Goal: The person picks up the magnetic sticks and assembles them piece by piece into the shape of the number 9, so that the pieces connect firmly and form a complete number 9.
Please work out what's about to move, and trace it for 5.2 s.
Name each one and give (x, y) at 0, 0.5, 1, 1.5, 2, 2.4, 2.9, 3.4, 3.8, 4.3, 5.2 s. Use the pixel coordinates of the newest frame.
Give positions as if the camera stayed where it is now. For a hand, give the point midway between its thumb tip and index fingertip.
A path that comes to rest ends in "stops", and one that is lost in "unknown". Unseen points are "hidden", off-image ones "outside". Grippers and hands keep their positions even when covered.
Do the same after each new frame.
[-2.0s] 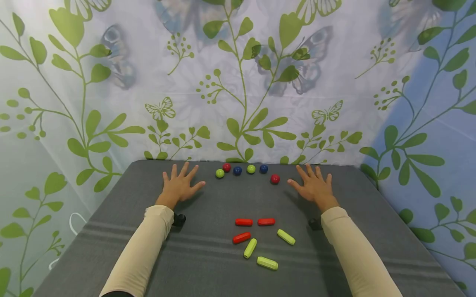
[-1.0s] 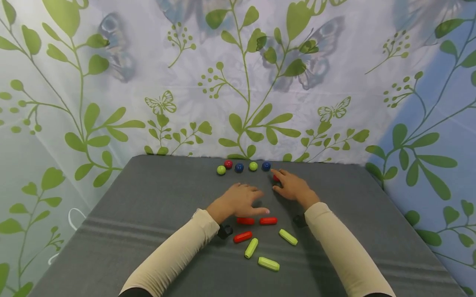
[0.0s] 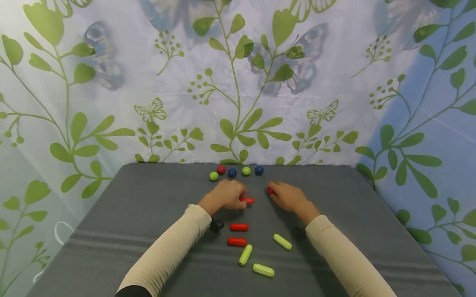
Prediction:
red magnetic ball: (271, 191) (262, 192) stops
red magnetic stick: (246, 200) (248, 191) stops
blue magnetic ball: (232, 172) (232, 172) (232, 172) (233, 173) (233, 174) (233, 175) (232, 183) (234, 191) stops
left hand: (246, 203) (248, 194) (249, 194) (245, 183) (240, 174) (236, 176) (237, 185) (239, 194) (240, 197) stops
right hand: (272, 193) (263, 194) stops

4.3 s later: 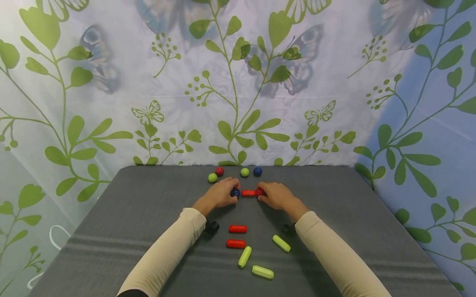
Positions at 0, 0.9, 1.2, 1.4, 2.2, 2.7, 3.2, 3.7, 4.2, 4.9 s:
red magnetic stick: (238, 229) (238, 229) (238, 229) (240, 231) (236, 218) (232, 209) (233, 205) stops
left hand: (240, 196) (241, 198) (244, 221) (245, 234) (241, 221) (237, 208) (238, 204) (238, 203) (238, 202) (223, 188)
right hand: (262, 195) (260, 193) (258, 192) (250, 192) (247, 195) (247, 195) (247, 195) (247, 195) (247, 194) (239, 193)

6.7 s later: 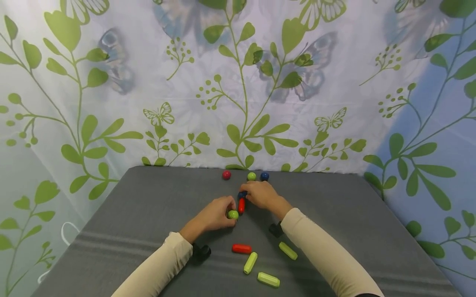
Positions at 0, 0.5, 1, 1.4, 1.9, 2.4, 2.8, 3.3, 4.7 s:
green magnetic stick: (288, 251) (288, 251) (288, 251) (288, 251) (288, 251) (288, 251) (288, 251) (289, 251) (255, 217)
right hand: (247, 195) (247, 195) (247, 195) (247, 195) (247, 195) (252, 198) (276, 227) (288, 254) (257, 221)

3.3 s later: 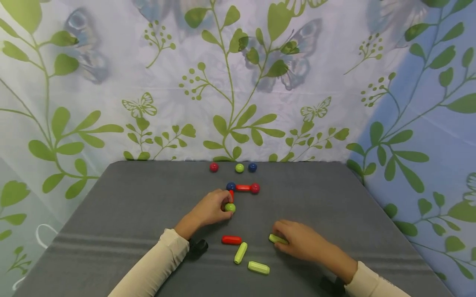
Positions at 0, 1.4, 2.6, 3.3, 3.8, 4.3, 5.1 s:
green magnetic stick: (278, 240) (244, 209) stops
right hand: (277, 244) (246, 213) (245, 212) (245, 212) (245, 212) (245, 212) (246, 216)

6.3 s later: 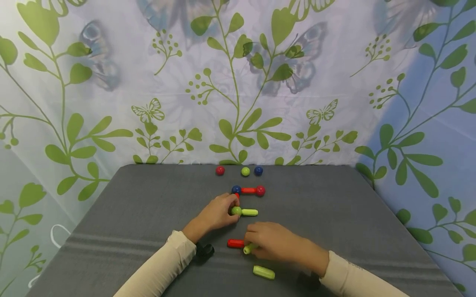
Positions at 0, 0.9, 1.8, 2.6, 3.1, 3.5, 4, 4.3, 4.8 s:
green magnetic stick: (248, 247) (265, 202) (262, 201) stops
left hand: (241, 213) (249, 191) (248, 192) (247, 192) (247, 192) (247, 192) (246, 191) (251, 205) (250, 215)
right hand: (254, 252) (272, 206) (267, 203) (264, 201) (264, 202) (264, 200) (267, 190) (266, 185) (258, 169)

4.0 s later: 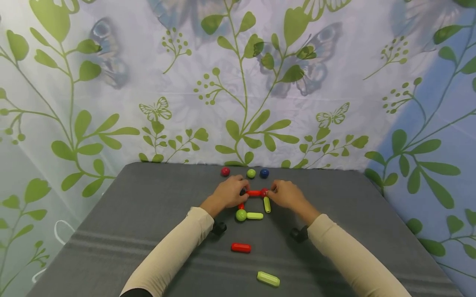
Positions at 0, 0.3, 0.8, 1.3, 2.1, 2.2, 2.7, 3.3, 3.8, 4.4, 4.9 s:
blue magnetic ball: (264, 173) (264, 173) (264, 172) (264, 173) (288, 189) (290, 194) (277, 219) (268, 216) stops
left hand: (251, 194) (257, 208) (256, 218) stops
right hand: (273, 194) (272, 189) (264, 172) (266, 176) (289, 193) (291, 197) (277, 223) (267, 220) (267, 220) (270, 207) (269, 205)

